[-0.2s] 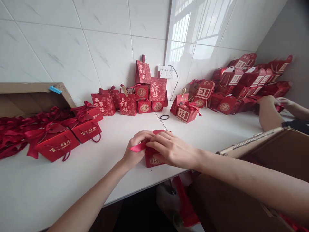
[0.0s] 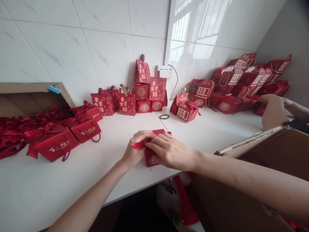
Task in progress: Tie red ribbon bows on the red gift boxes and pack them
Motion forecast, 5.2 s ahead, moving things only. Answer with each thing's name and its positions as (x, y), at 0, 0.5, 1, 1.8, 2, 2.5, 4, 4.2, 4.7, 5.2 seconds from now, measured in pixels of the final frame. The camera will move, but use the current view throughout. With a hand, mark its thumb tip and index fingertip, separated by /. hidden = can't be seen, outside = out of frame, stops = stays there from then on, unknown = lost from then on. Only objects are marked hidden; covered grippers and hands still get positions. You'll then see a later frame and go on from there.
red gift box with ribbon bow: (155, 150) (156, 150) (155, 149) (158, 151) (157, 150) (154, 151) (150, 155) (149, 154) (150, 151) (153, 152)
left hand: (149, 141)/(155, 140) (150, 141)/(155, 140) (149, 139)/(157, 142) (153, 143)/(157, 142) (153, 143)/(157, 142) (151, 141)/(154, 142) (151, 143)/(151, 144) (151, 141)/(152, 142) (141, 133)/(134, 143) (145, 135)/(140, 143)
right hand: (151, 155)/(147, 148) (152, 153)/(148, 148) (153, 157)/(153, 159) (161, 137)/(170, 145) (161, 138)/(176, 144) (161, 144)/(177, 147) (162, 138)/(175, 149) (157, 133)/(167, 141) (157, 135)/(165, 143) (159, 137)/(170, 143)

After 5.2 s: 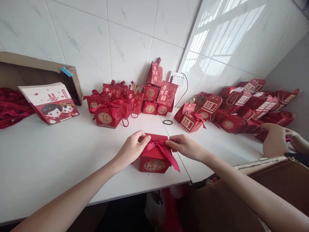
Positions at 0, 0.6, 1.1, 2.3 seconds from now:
red gift box with ribbon bow: (155, 155) (157, 153) (159, 153) (160, 137)
left hand: (150, 136)/(143, 144) (148, 136)/(142, 145) (151, 136)/(144, 145) (157, 155)/(156, 155)
right hand: (165, 141)/(174, 150) (167, 141)/(179, 148) (168, 140)/(170, 131) (164, 148)/(164, 127)

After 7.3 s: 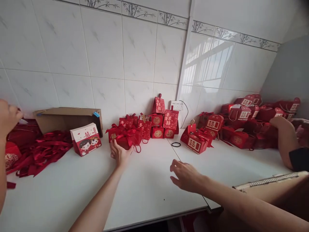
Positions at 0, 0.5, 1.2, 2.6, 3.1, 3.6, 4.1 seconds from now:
red gift box with ribbon bow: (125, 140) (144, 141) (171, 153) (169, 156) stops
left hand: (132, 145)/(115, 138) (150, 149)/(131, 136) (165, 156)/(159, 147) (160, 152)/(157, 157) (161, 154)/(160, 159) (163, 155)/(163, 153) (165, 156)/(164, 159)
right hand: (174, 179)/(172, 175) (169, 158)/(168, 159) (174, 158)/(172, 145) (172, 154)/(179, 155) (174, 152)/(174, 154) stops

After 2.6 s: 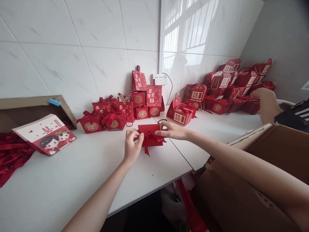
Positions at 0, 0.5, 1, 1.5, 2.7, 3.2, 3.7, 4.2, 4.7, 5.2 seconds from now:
left hand: (142, 133)/(139, 139) (143, 135)/(143, 140) (146, 136)/(145, 134) (148, 137)/(147, 139) (141, 133)/(136, 142) (142, 134)/(137, 143) (142, 134)/(137, 142) (141, 135)/(145, 131) (145, 137)/(147, 138) (147, 138)/(147, 137)
right hand: (154, 133)/(162, 133) (157, 131)/(158, 133) (158, 129)/(159, 132) (158, 129)/(158, 132) (156, 133)/(156, 133) (157, 145)/(160, 141) (155, 133)/(160, 135) (157, 131)/(158, 129) (158, 131)/(157, 129) (148, 160)/(159, 162)

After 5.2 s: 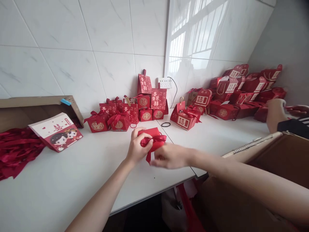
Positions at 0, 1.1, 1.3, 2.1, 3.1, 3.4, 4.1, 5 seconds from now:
left hand: (150, 140)/(151, 139) (153, 140)/(153, 142) (152, 139)/(151, 140) (149, 138)/(149, 138) (150, 136)/(146, 139) (147, 135)/(142, 133) (143, 137)/(143, 141) (144, 136)/(144, 139)
right hand: (151, 162)/(161, 165) (150, 173)/(158, 185) (153, 183)/(164, 181) (162, 148)/(167, 149) (157, 138)/(162, 140) (157, 140)/(161, 141) (157, 139)/(164, 139) (162, 138)/(163, 131)

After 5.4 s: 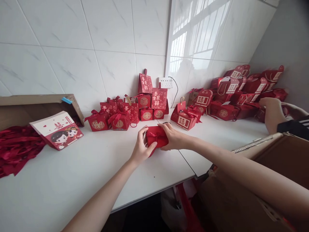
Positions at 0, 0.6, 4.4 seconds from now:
left hand: (155, 142)/(148, 129) (151, 138)/(149, 140) (154, 148)/(156, 150)

